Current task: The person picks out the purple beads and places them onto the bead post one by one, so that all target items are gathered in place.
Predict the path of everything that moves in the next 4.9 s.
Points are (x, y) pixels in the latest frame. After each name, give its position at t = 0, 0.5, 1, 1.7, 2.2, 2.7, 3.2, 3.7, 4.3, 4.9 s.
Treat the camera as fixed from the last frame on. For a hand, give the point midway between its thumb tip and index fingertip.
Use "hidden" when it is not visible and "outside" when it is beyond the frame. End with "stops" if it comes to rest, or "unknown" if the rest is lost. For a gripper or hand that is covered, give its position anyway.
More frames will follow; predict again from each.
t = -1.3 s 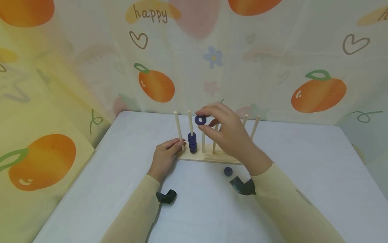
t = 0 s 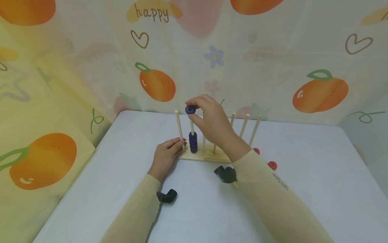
purple bead: (190, 109) (193, 131) stops
right hand: (184, 110) (184, 108) (184, 114) (202, 121) (224, 121) (237, 136) (252, 150) (255, 165) (250, 179) (249, 183)

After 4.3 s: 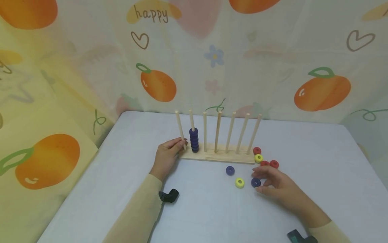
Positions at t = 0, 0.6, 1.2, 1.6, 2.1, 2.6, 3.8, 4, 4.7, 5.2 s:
purple bead: (256, 182) (256, 183) (256, 181) (256, 181) (256, 180) (252, 180) (234, 164) (229, 160) (213, 137) (204, 123)
right hand: (251, 178) (250, 182) (250, 181) (251, 181) (251, 180) (247, 181) (228, 167) (224, 162) (208, 139) (199, 124)

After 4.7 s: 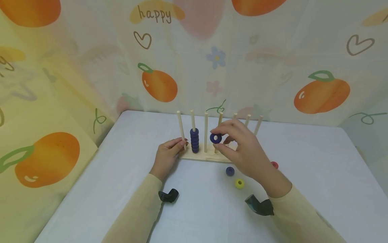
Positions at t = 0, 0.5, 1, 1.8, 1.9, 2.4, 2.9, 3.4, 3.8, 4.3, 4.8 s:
purple bead: (216, 138) (207, 123) (196, 112) (192, 109) (192, 109) (194, 126) stops
right hand: (210, 140) (201, 125) (190, 114) (186, 110) (186, 110) (186, 110) (186, 113) (190, 119) (198, 121) (216, 120) (229, 133)

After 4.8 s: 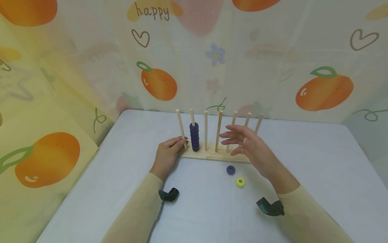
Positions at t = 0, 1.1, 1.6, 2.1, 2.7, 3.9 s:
right hand: (229, 132) (229, 164) (226, 169) (225, 173) (227, 168) (223, 170)

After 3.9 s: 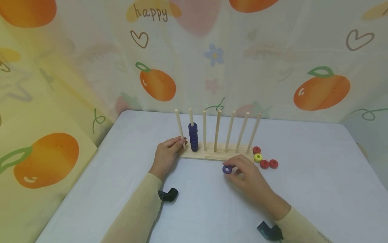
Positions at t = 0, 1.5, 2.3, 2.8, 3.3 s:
purple bead: (227, 169) (204, 155) (196, 124) (191, 112) (190, 109)
right hand: (222, 170) (198, 155) (190, 125) (185, 112) (185, 108)

